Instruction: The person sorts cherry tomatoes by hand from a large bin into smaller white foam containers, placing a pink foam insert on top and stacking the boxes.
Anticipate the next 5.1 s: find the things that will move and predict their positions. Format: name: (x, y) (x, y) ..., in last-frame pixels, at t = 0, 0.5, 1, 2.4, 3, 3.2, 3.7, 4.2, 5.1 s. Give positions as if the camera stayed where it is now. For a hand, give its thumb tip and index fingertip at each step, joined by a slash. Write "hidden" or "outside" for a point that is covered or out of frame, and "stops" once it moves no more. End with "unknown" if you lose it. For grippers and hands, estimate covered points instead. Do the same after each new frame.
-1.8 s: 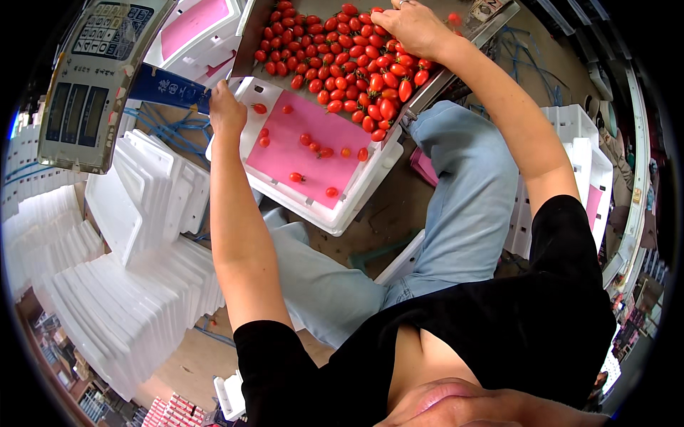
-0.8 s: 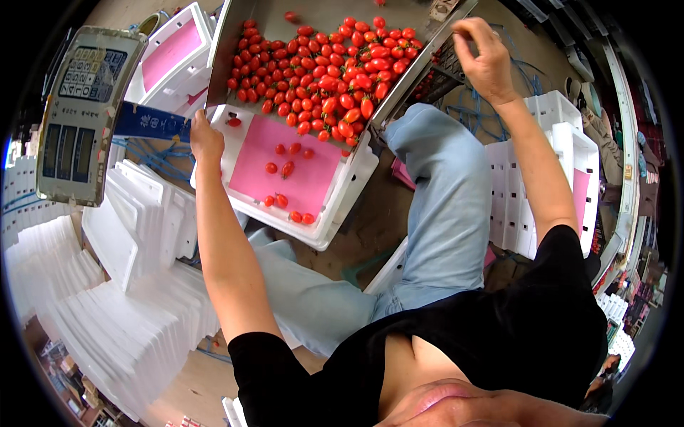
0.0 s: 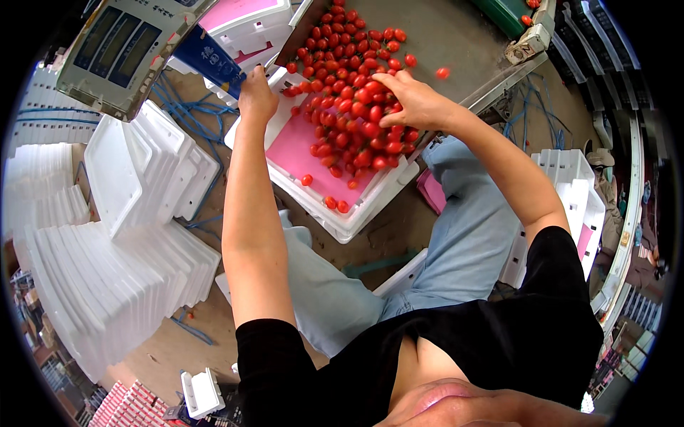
metal chute gate: (347, 110) (357, 102) (368, 94) (389, 105) stops
heap of red cherry tomatoes: (353, 101) (331, 139) (327, 147) (318, 142) (319, 151) (318, 152) (327, 152) (323, 151) (320, 151)
left hand: (266, 90)/(263, 71) (269, 86)/(264, 71) (266, 86)/(261, 67) (220, 126)/(210, 114) (232, 117)/(225, 103) (232, 116)/(229, 106) (237, 109)/(232, 101) (241, 115)/(236, 106) (230, 162)/(223, 153)
right hand: (386, 115)/(378, 71) (322, 40)/(320, 27) (388, 102)/(382, 71) (346, 208)/(336, 188) (339, 224)/(329, 195) (321, 179)/(317, 150) (297, 177)/(289, 146) (354, 201)/(354, 168) (358, 220)/(347, 211)

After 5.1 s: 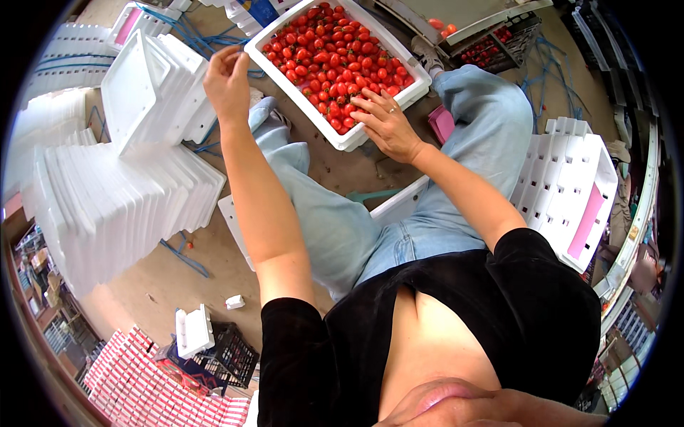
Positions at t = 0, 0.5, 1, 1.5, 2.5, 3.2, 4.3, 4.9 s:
left hand: (244, 56)/(239, 50) (293, 180)/(275, 170) (301, 160)/(268, 148) (301, 156)/(270, 148) (299, 153)/(269, 146) (300, 152)/(267, 145) (302, 145)/(274, 142) (301, 147)/(274, 140)
right hand: (364, 127)/(353, 115) (350, 155)/(341, 146) (365, 114)/(371, 99) (383, 72)/(378, 64) (431, 82)/(428, 70) (408, 44)/(406, 26) (363, 108)/(350, 105) (368, 104)/(357, 98)

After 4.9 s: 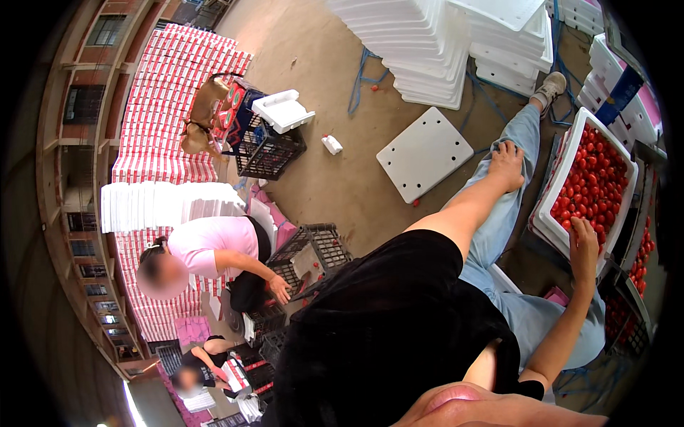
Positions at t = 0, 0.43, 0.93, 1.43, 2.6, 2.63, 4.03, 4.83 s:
metal chute gate: (640, 213) (640, 213) (640, 213) (640, 213) (614, 201) (614, 203) (630, 221) (631, 237)
small batch of red cherry tomatoes: (643, 262) (643, 262) (643, 262) (643, 262) (634, 226) (633, 230) hidden hidden
left hand: (518, 177)/(516, 151) (518, 177)/(516, 151) (517, 175)/(512, 145) (512, 172)/(511, 144) (625, 120)/(629, 112) (619, 119)/(623, 113) unknown
right hand: (574, 229)/(576, 218) (573, 231)/(575, 218) (571, 232)/(572, 220) (565, 226)/(567, 224) (618, 269)/(640, 246) (617, 266)/(639, 243) (660, 222)/(661, 219) (590, 208)/(589, 204)

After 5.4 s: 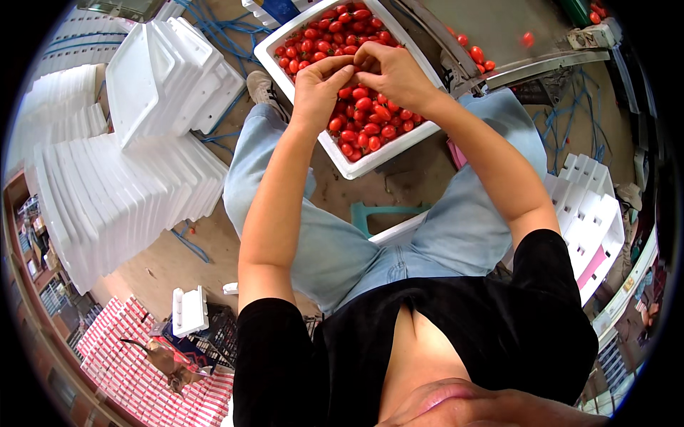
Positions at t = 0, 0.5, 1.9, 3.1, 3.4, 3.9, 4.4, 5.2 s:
heap of red cherry tomatoes: (353, 85) (353, 85) (370, 80) (362, 72) (373, 83) stops
red cherry tomato: hidden hidden hidden (525, 25) (511, 20) (527, 56) (536, 88) hidden
left hand: (350, 68)/(355, 59) (348, 64)/(353, 53) (377, 93)/(380, 88) (378, 106)/(377, 86) (285, 64)/(286, 56) (339, 79)/(335, 78) (369, 114)/(362, 90) (364, 95)/(357, 66)
right hand: (358, 75)/(360, 65) (361, 65)/(358, 55) (580, 74)/(579, 69) (534, 25)/(533, 16) (520, 18)/(518, 10) (419, 81)/(407, 54) (529, 87)/(521, 81) (568, 33)/(570, 27)

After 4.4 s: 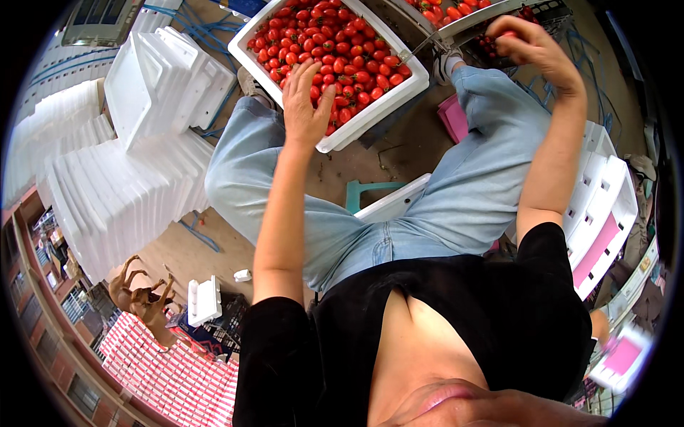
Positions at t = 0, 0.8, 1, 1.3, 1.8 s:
handful of red cherry tomatoes: (447, 10) (447, 10) (447, 10) outside outside
left hand: (337, 86)/(327, 65) (332, 70)/(321, 44) (340, 11)/outside outside outside
right hand: (500, 36)/(492, 33) outside outside outside outside

